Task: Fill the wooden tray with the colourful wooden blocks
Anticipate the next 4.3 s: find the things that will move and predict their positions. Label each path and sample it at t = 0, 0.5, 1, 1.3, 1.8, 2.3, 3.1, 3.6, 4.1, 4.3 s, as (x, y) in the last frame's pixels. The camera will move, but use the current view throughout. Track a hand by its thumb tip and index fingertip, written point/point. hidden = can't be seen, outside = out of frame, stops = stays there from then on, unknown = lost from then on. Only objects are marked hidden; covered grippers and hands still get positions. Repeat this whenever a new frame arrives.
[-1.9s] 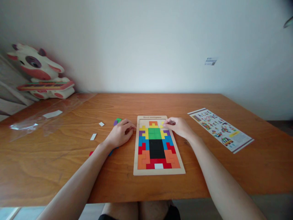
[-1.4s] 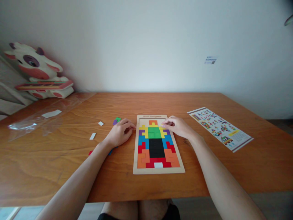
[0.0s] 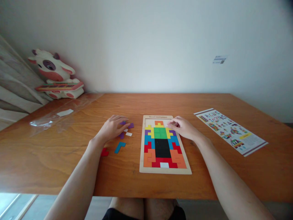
purple L-shaped block: (131, 126) (132, 125) (135, 126) (139, 122) (143, 123) (148, 123) stops
left hand: (128, 124)/(129, 121) (133, 128)/(135, 125) (140, 126)/(140, 126) (143, 124)/(142, 121) (144, 122)/(142, 122) (147, 122)/(147, 122) (148, 123)/(147, 124) (147, 122)/(145, 123) (145, 123)/(147, 120) (144, 124)/(150, 122)
right hand: (167, 127)/(168, 126) (168, 123)/(168, 125) (168, 119)/(168, 120) (166, 120)/(165, 122) (166, 122)/(165, 123) stops

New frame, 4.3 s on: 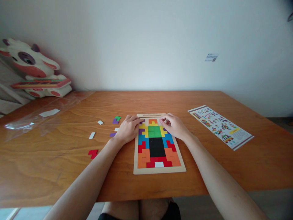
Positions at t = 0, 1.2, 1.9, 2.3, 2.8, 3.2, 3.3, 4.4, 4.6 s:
purple L-shaped block: (112, 134) (112, 134) (112, 134) (112, 134) (112, 134) (114, 134) (114, 134) (146, 129) (149, 126)
left hand: (138, 123)/(144, 121) (144, 127)/(144, 123) (139, 123)/(140, 120) (130, 120)/(130, 120) (120, 120)/(117, 122) (116, 139)/(113, 135) (116, 139)/(113, 135) (146, 131)/(145, 130) (145, 126)/(145, 126)
right hand: (161, 122)/(160, 123) (161, 122)/(160, 123) (162, 122)/(160, 123) (162, 121)/(161, 122) (162, 121)/(161, 122) (162, 122)/(161, 122) (162, 122)/(161, 122) (148, 132)/(147, 131) (151, 126)/(150, 126)

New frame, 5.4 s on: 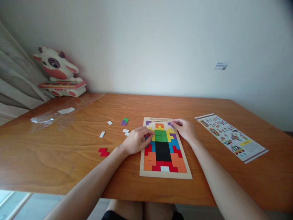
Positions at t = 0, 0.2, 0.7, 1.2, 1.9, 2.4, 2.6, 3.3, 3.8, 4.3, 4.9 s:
orange U-shaped block: (159, 125) (159, 125) (159, 125) (159, 125) (161, 125) (155, 125) (152, 125) (146, 122) (151, 127) (150, 128) (151, 130)
yellow T-shaped block: (160, 128) (160, 128) (160, 128) (160, 128) (160, 128) (159, 129) (159, 129) (159, 129) (161, 127) (163, 123) (169, 119)
left hand: (151, 136)/(154, 135) (152, 137)/(154, 137) (152, 139)/(155, 139) (155, 139)/(158, 137) (155, 142)/(159, 139) (153, 129)/(152, 126) (150, 126)/(150, 126) (145, 122)/(143, 118) (150, 127)/(149, 125) (148, 127)/(150, 127) (152, 131)/(154, 130)
right hand: (171, 122)/(172, 123) (171, 122)/(172, 123) (171, 122)/(171, 123) (164, 125)/(164, 123) (159, 128)/(158, 123) (155, 127)/(154, 125) (157, 126)/(154, 124) (159, 129)/(161, 127) (163, 125)/(163, 125) (165, 122)/(165, 122) (169, 117)/(170, 117)

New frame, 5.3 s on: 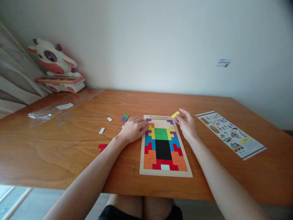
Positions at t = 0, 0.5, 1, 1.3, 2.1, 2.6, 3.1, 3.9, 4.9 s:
yellow T-shaped block: (175, 114) (176, 115) (175, 116) (175, 115) (169, 118) (168, 116) (157, 114) (151, 121) (152, 121)
blue L-shaped block: (119, 144) (119, 144) (119, 144) (119, 144) (119, 145) (125, 144) (128, 143) stops
left hand: (147, 126)/(147, 126) (125, 119)/(124, 117) (128, 120)/(129, 118) (126, 119)/(125, 116) (124, 142)/(119, 138) (124, 143)/(122, 142) (140, 126)/(138, 128) (143, 129)/(144, 129) (143, 129)/(145, 128)
right hand: (175, 114)/(178, 110) (175, 115)/(179, 114) (175, 115)/(176, 113) (174, 115)/(176, 111) (170, 116)/(172, 115) (169, 117)/(170, 116) (159, 116)/(159, 115) (155, 121)/(153, 121) (167, 124)/(167, 121)

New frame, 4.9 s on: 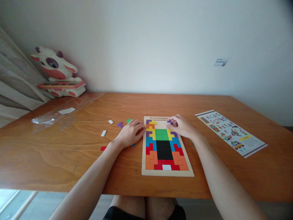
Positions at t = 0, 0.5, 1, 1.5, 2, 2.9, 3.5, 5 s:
purple L-shaped block: (120, 125) (120, 125) (120, 125) (120, 123) (120, 123) (122, 127) (135, 123) (135, 123)
left hand: (144, 130)/(146, 129) (144, 130)/(145, 130) (122, 120)/(120, 120) (124, 124)/(126, 125) (124, 123)/(125, 123) (126, 126)/(125, 121) (131, 122)/(128, 118) (128, 149)/(128, 141)
right hand: (168, 125)/(167, 122) (169, 121)/(168, 124) (169, 119)/(169, 123) (174, 113)/(174, 118) (179, 111)/(178, 113) (180, 110)/(179, 113) (170, 113)/(169, 116) (177, 110)/(176, 113)

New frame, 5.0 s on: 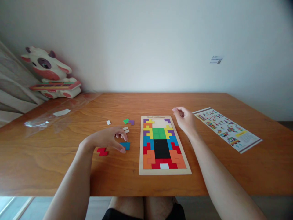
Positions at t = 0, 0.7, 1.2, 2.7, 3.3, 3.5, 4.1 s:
purple L-shaped block: (131, 122) (131, 122) (131, 122) (131, 122) (130, 121) (130, 122) (165, 112)
blue L-shaped block: (125, 145) (127, 146) (135, 132) (127, 110) (112, 108) (102, 108) (143, 122)
left hand: (125, 150)/(126, 141) (129, 152)/(128, 145) (143, 134)/(142, 134) (130, 114)/(128, 113) (114, 110)/(111, 113) (107, 109)/(105, 112) (141, 125)/(142, 124)
right hand: (174, 109)/(173, 111) (173, 109)/(172, 112) (166, 116)/(168, 123) (156, 120)/(154, 121) (132, 124)/(134, 121) (130, 125)/(133, 122) (168, 113)/(167, 112)

